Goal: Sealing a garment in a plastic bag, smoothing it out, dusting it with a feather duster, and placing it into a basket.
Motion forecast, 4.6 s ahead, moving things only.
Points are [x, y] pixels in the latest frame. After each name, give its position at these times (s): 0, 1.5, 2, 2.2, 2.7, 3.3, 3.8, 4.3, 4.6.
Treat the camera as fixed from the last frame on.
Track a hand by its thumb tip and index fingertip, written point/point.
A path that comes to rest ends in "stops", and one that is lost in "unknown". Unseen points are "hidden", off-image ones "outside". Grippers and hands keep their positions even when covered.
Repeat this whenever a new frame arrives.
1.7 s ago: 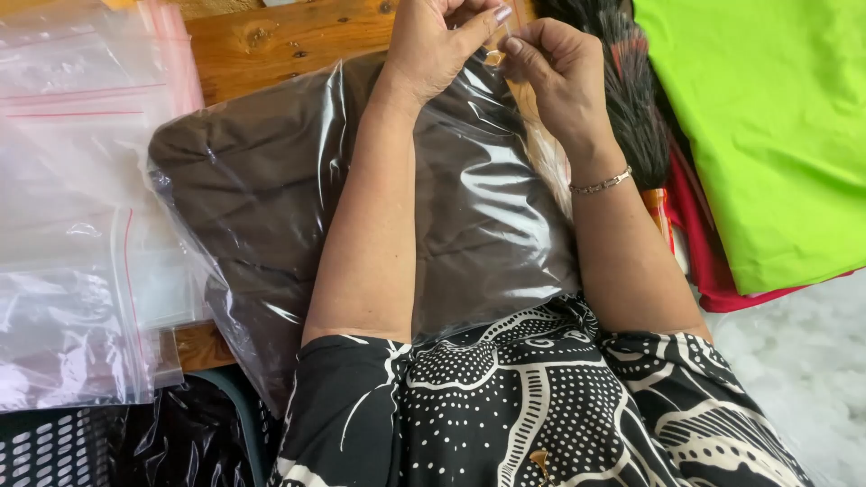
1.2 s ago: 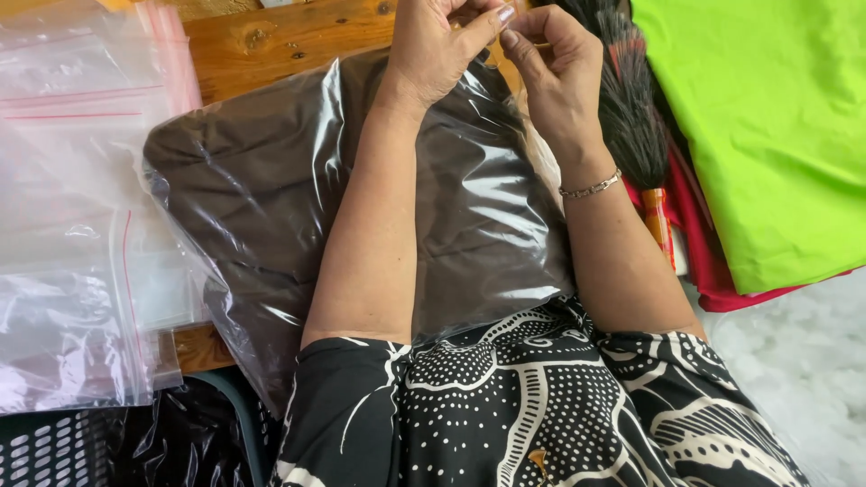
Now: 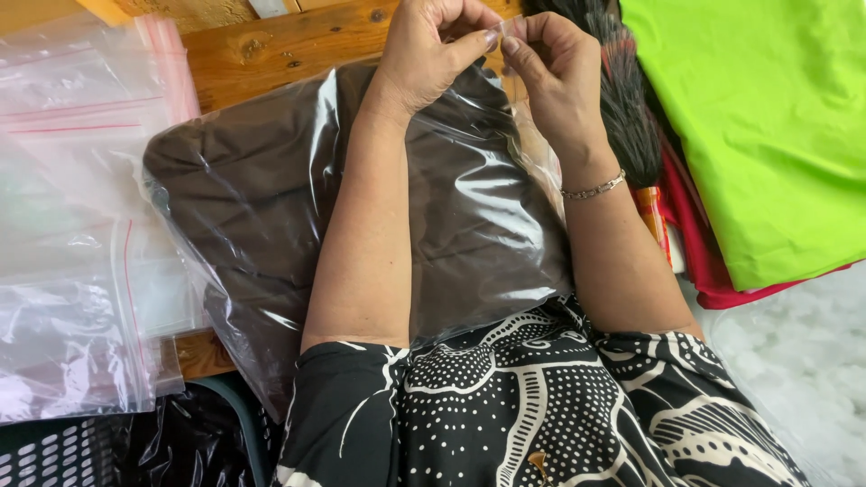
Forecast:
left hand: [501, 31]/[505, 37] [483, 6]/[464, 18] [495, 37]/[483, 41] [495, 37]/[480, 45] [499, 44]/[485, 49] [503, 31]/[495, 40] [502, 21]/[489, 31] [512, 45]/[495, 26] [500, 33]/[487, 32]
right hand: [502, 36]/[507, 46] [490, 67]/[512, 70] [490, 66]/[501, 50] [496, 57]/[512, 65] [495, 62]/[508, 64] [505, 55]/[515, 62] [494, 52]/[503, 64] [502, 56]/[512, 71] [506, 64]/[514, 69]

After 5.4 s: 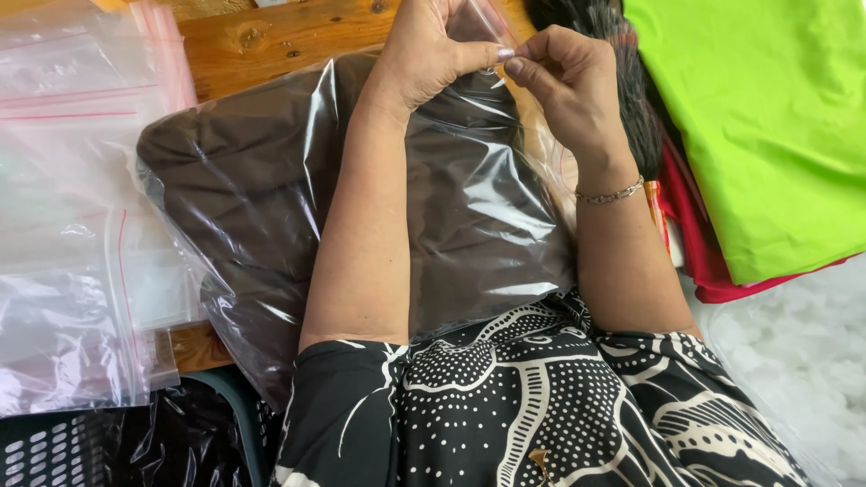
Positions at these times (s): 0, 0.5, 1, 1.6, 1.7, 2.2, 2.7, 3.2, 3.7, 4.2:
left hand: [515, 49]/[504, 41] [504, 44]/[485, 21] [506, 30]/[491, 26] [506, 66]/[491, 24] [510, 66]/[500, 11] [507, 65]/[505, 17] [503, 52]/[498, 22] [504, 60]/[500, 21] [495, 43]/[487, 23] [485, 31]/[484, 25]
right hand: [503, 60]/[515, 68] [511, 64]/[523, 74] [514, 66]/[525, 73] [511, 80]/[522, 88] [508, 79]/[522, 88] [522, 88]/[534, 95] [527, 109]/[532, 122] [518, 107]/[532, 104] [520, 102]/[538, 93] [517, 62]/[523, 73]

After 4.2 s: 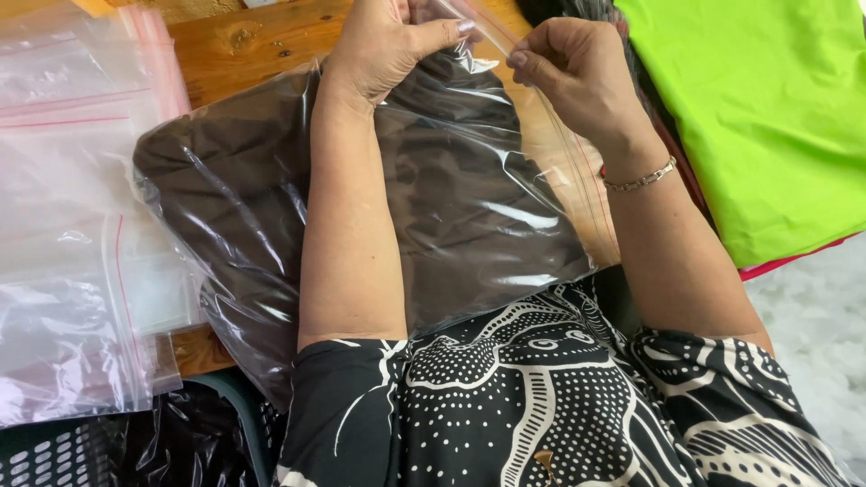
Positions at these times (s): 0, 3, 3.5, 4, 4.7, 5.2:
clear zip bag containing a folded brown garment: [365, 202] [364, 196] [356, 187] [347, 179] [309, 164] [311, 167]
right hand: [508, 55]/[514, 66] [530, 131]/[543, 136] [539, 156]/[544, 152] [535, 141]/[542, 141] [511, 185]/[520, 170] [526, 199]/[538, 178]

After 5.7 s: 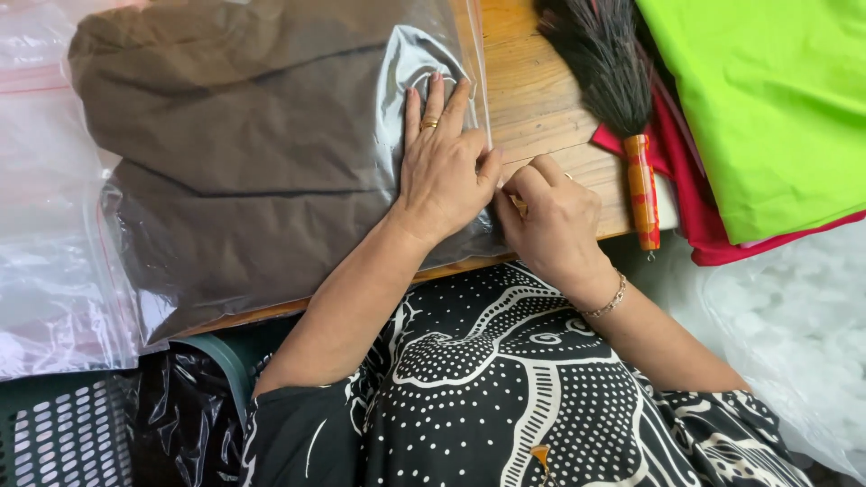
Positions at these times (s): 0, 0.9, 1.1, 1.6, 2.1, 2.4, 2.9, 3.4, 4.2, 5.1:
clear zip bag containing a folded brown garment: [287, 149] [287, 148] [287, 151] [290, 151] [289, 146] [288, 146] [267, 146] [257, 156] [259, 145] [261, 148]
left hand: [501, 154]/[477, 166] [498, 136]/[487, 161] [495, 138]/[483, 161] [487, 142]/[477, 163] [499, 154]/[501, 105] [498, 153]/[503, 118] [485, 131]/[475, 83] [480, 128]/[464, 74] [482, 126]/[463, 76] [491, 122]/[467, 71]
right hand: [504, 184]/[515, 197] [500, 166]/[488, 176] [508, 161]/[502, 186] [526, 167]/[534, 149] [527, 194]/[535, 210] [521, 200]/[543, 193] [520, 168]/[522, 165] [515, 163]/[496, 131] [521, 171]/[487, 124] [556, 201]/[556, 196]

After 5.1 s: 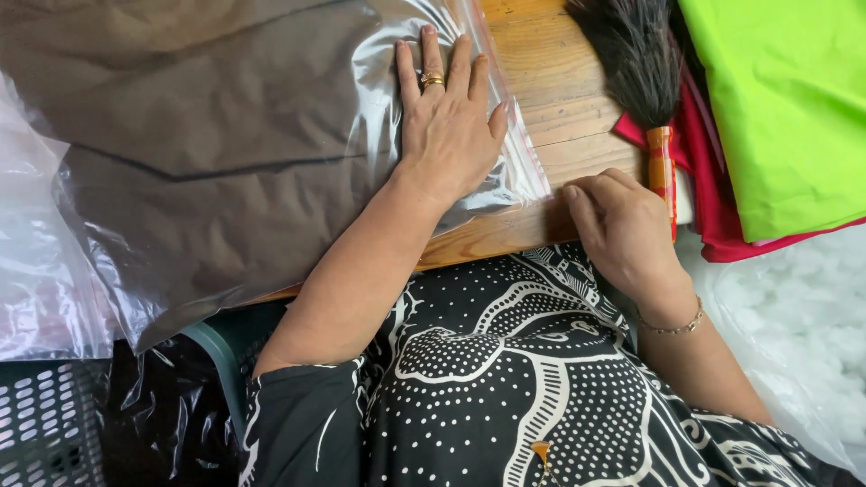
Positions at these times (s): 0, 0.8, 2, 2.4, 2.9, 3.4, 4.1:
right hand: [569, 194]/[569, 189] [524, 194]/[538, 198] [528, 167]/[540, 184] [513, 142]/[531, 169] [513, 113]/[531, 158] [511, 113]/[519, 129] [507, 80]/[513, 111]

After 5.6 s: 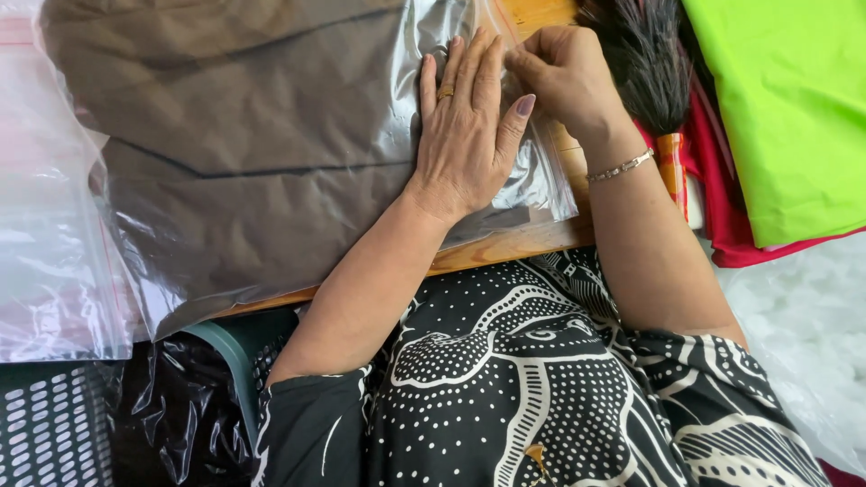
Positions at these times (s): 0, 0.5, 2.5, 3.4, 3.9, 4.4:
clear zip bag containing a folded brown garment: [284, 122] [293, 121] [322, 121] [311, 122] [299, 121] [300, 120]
left hand: [527, 103]/[499, 40] [535, 105]/[504, 38] [581, 171]/[555, 136] [522, 134]/[512, 75] [515, 86]/[508, 85] [506, 235]/[489, 129]
right hand: [506, 49]/[514, 70] [510, 30]/[516, 52] outside [567, 263]/[534, 224] [546, 219]/[579, 208] [544, 246]/[553, 198]

